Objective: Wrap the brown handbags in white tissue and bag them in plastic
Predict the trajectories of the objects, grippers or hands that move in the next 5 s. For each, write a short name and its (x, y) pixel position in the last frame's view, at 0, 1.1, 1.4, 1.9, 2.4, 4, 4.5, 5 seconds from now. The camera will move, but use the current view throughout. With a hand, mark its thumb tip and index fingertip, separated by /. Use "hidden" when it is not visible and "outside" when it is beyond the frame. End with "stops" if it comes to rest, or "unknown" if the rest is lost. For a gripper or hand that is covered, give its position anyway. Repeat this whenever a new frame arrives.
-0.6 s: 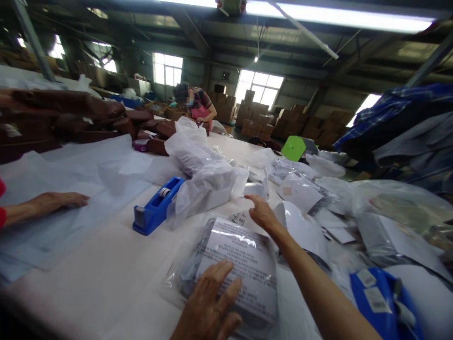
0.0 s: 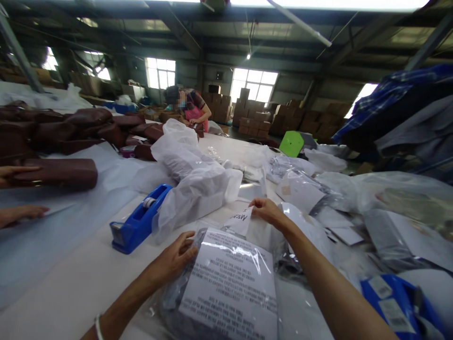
plastic-bagged grey item with white sheet: (225, 283) (231, 279) (213, 285) (206, 286) (206, 281) hidden hidden (206, 276)
white label strip with bold handwriting: (239, 221) (257, 199) (278, 205) (274, 199) (241, 212) (241, 212) (241, 212) (235, 212)
left hand: (196, 246)/(198, 235) (197, 266)/(199, 229) (183, 266)/(180, 231) (180, 252)/(174, 229) (177, 247)/(174, 232) unknown
right hand: (252, 212)/(249, 212) (256, 190)/(256, 193) (279, 184)/(279, 185) (284, 180)/(283, 181) (266, 221)/(261, 216) (313, 266)/(306, 249) (301, 262)/(298, 247) (231, 221)/(237, 210)

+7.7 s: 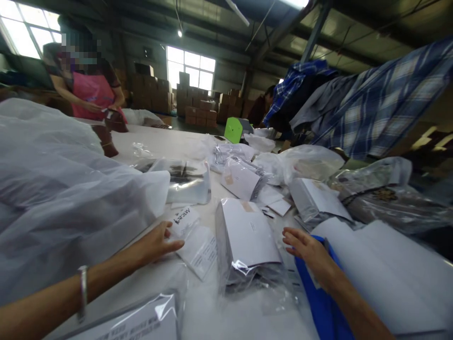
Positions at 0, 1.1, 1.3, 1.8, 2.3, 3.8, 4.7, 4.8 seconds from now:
plastic-bagged grey item with white sheet: (131, 323) (131, 323) (131, 323) (131, 323) (131, 323) hidden hidden outside
white strip of printed stickers: (199, 251) (204, 217) (201, 220) (191, 206) (199, 237) hidden outside outside
left hand: (183, 241)/(172, 226) (201, 237)/(200, 230) (193, 236)/(195, 228) (193, 232)/(193, 227) (192, 251)/(196, 210) unknown
right hand: (285, 232)/(282, 228) (267, 242)/(263, 229) (245, 249)/(240, 241) (202, 225)/(201, 223) (201, 240)/(206, 242) unknown

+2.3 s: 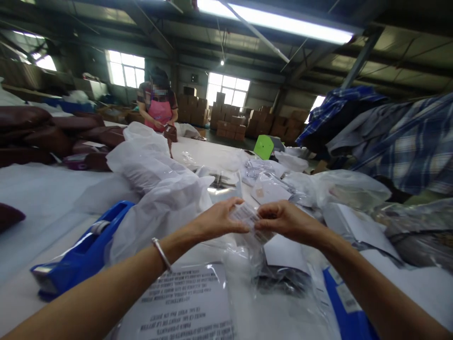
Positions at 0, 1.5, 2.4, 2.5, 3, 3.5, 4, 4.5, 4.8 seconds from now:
plastic-bagged grey item with white sheet: (180, 304) hidden outside outside outside outside stops
white strip of printed stickers: (249, 225) outside outside outside outside outside outside outside outside
right hand: (255, 224)/(257, 228) outside outside outside outside outside unknown

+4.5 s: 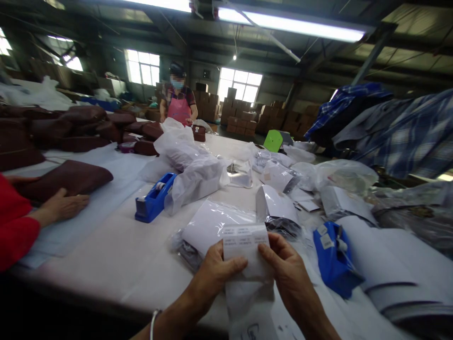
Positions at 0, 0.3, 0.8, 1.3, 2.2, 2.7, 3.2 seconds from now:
white strip of printed stickers: (248, 269) (240, 273) (232, 285) (223, 278) hidden hidden (161, 249)
small white sticker: hidden hidden hidden (233, 252) (208, 212) (215, 209) (224, 196)
left hand: (251, 261)/(252, 242) (250, 266)/(255, 252) (237, 267)/(236, 241) (225, 264)/(227, 251) unknown
right hand: (260, 244)/(258, 236) (253, 264)/(250, 242) (239, 265)/(239, 257) (231, 257)/(232, 261) (208, 213)/(209, 212) (215, 208)/(218, 209) (227, 206)/(224, 198)

